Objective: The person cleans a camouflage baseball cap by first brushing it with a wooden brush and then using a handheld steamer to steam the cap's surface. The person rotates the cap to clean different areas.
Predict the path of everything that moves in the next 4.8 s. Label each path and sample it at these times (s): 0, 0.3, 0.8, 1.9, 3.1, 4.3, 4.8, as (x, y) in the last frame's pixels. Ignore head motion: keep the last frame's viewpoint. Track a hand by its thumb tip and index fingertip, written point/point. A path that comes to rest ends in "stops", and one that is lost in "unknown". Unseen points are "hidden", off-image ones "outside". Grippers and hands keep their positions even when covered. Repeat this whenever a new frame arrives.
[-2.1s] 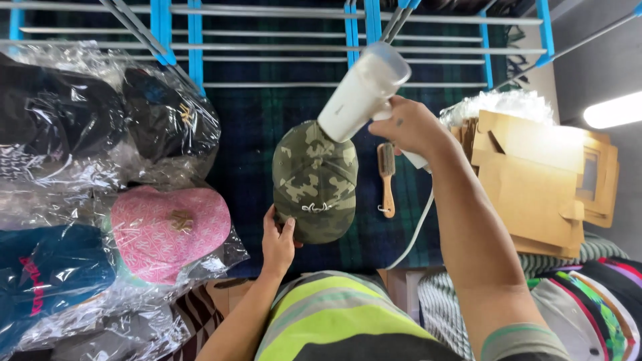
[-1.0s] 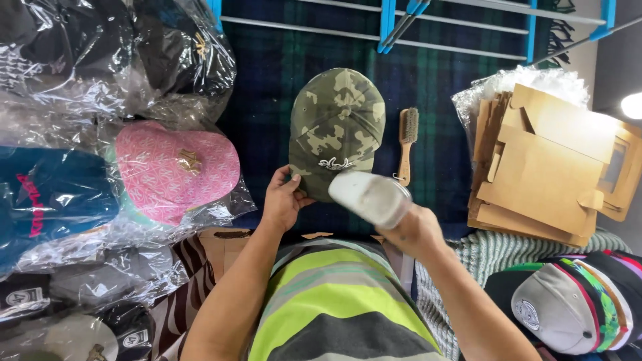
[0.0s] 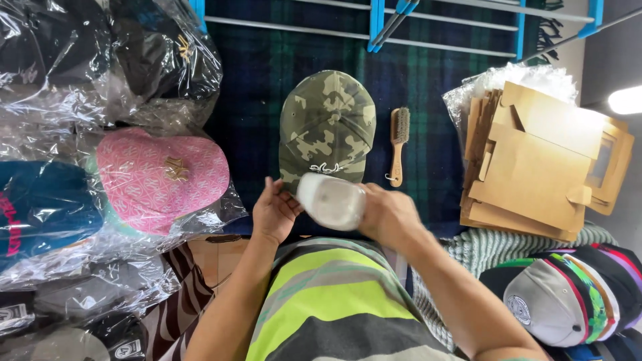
white handheld steamer: (332, 202) (396, 180) (343, 204) (380, 191) (353, 199) (400, 117) (393, 76)
camouflage baseball cap: (327, 130) (326, 137) (328, 135) (325, 138) (329, 134) (322, 144) (327, 140)
left hand: (266, 181)/(282, 184) (283, 182)/(288, 179) (274, 178)/(286, 186) (282, 185)/(289, 185) (292, 187)/(292, 185) (291, 183)/(293, 185) (285, 142)/(264, 125)
right hand: (351, 219)/(354, 191) (413, 185)/(416, 173) (365, 224)/(370, 199) (401, 201)/(400, 179) (343, 227)/(356, 204) (391, 148)/(411, 145) (384, 117)/(415, 106)

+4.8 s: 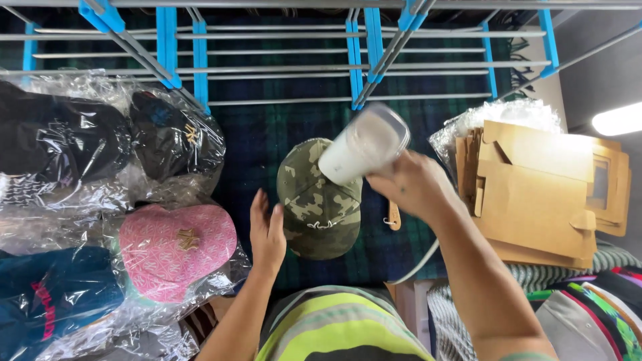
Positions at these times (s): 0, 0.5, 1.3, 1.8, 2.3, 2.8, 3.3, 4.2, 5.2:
white handheld steamer: (364, 145) (343, 130) (364, 134) (360, 132) (402, 171) (399, 156) (402, 175) (366, 149) (400, 156)
left hand: (280, 208)/(262, 192) (294, 175)/(283, 156) stops
right hand: (361, 181)/(388, 167) (345, 164)/(369, 146) (367, 169)/(394, 156) (374, 170)/(400, 164) (403, 187)/(403, 193) (401, 177)/(401, 181) (396, 193)/(396, 201) (363, 187)/(393, 176) (401, 178)/(401, 182)

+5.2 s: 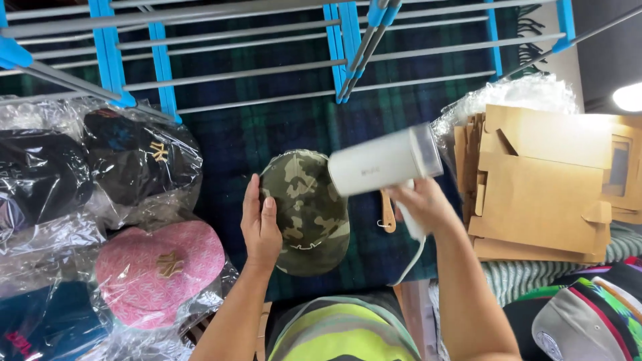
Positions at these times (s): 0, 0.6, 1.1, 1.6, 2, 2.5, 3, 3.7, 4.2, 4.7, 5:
white handheld steamer: (385, 163) (421, 202) (205, 193) (339, 146) (320, 167) (328, 154) (295, 134) (266, 161) (212, 142) (213, 199) (219, 235)
camouflage baseball cap: (305, 212) (291, 219) (285, 234) (296, 226) (297, 225) (297, 224) (294, 222) (292, 225) (291, 217) stops
left hand: (266, 199)/(253, 175) (307, 263)/(295, 229) (215, 227)/(209, 211) (312, 184)/(299, 150) (281, 189)/(277, 160) (290, 178)/(283, 162) (270, 167)/(257, 158) (254, 197)/(233, 177) (213, 171)/(208, 171) (223, 224)/(227, 227) (233, 257)/(231, 258)
right hand: (386, 189)/(387, 191) (385, 242)/(385, 229) (284, 244)/(286, 224) (313, 235)/(316, 213) (313, 236)/(316, 212) (314, 234)/(317, 212) (312, 235)/(317, 211) (320, 178)/(319, 163) (317, 170)/(327, 151) stops

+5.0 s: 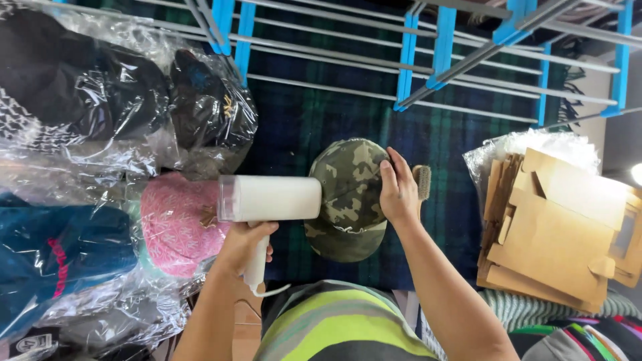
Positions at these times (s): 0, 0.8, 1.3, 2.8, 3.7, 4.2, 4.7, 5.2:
white handheld steamer: (270, 200) (388, 112) (275, 160) (351, 219) (313, 264) (315, 233) (272, 152) (295, 178)
left hand: (282, 223)/(272, 225) (374, 142)/(348, 135) (276, 181)/(267, 192) (329, 243)/(320, 237) (323, 259)/(314, 253) (318, 253)/(300, 240) (278, 178)/(268, 175) (302, 201)/(294, 194)
right hand: (387, 162)/(390, 149) (390, 162)/(389, 150) (394, 158)/(385, 152) (374, 167)/(374, 148) (377, 167)/(375, 148) (380, 165)/(379, 146) (385, 163)/(384, 145) (387, 166)/(383, 149)

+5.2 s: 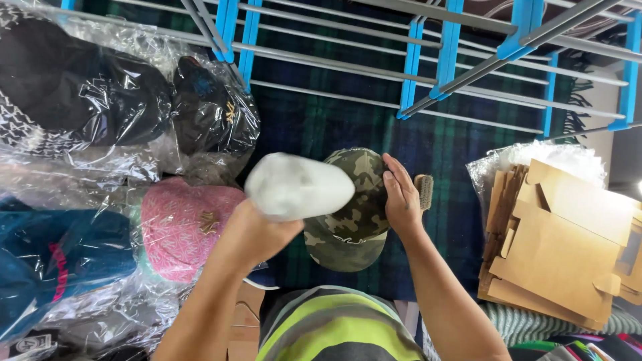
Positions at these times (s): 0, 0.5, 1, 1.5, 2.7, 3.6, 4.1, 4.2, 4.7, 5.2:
white handheld steamer: (296, 187) (301, 119) (261, 191) (406, 193) (420, 117) (445, 212) (435, 239) (437, 246) (417, 251) (318, 252)
left hand: (303, 210)/(295, 202) (297, 143)/(280, 150) (264, 221)/(257, 216) (424, 250)/(427, 227) (352, 212)/(322, 180) (347, 209)/(323, 181) (333, 207)/(313, 180) (328, 207)/(310, 179) (303, 235)/(309, 228) (288, 234)/(308, 239)
right hand: (389, 174)/(386, 157) (391, 169)/(387, 152) (395, 178)/(398, 162) (405, 240)/(424, 208) (432, 153)/(438, 134) (439, 239)/(442, 230) (427, 261)/(427, 256) (426, 267)/(429, 263) (412, 281)/(429, 287) (333, 285)/(345, 256)

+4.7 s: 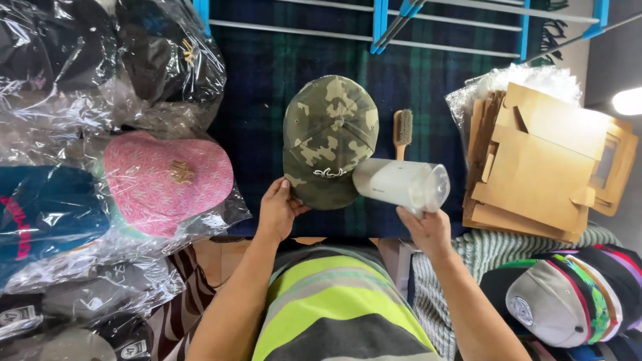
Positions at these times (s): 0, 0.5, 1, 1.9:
white handheld steamer: (401, 183) (300, 184) (419, 204) (431, 134)
left hand: (287, 183)/(293, 176) (271, 180)/(292, 182) (294, 185)/(295, 186) (294, 185)/(297, 186)
right hand: (398, 212)/(416, 216) (318, 215)/(328, 186) (407, 229)/(425, 232) (427, 157)/(432, 156)

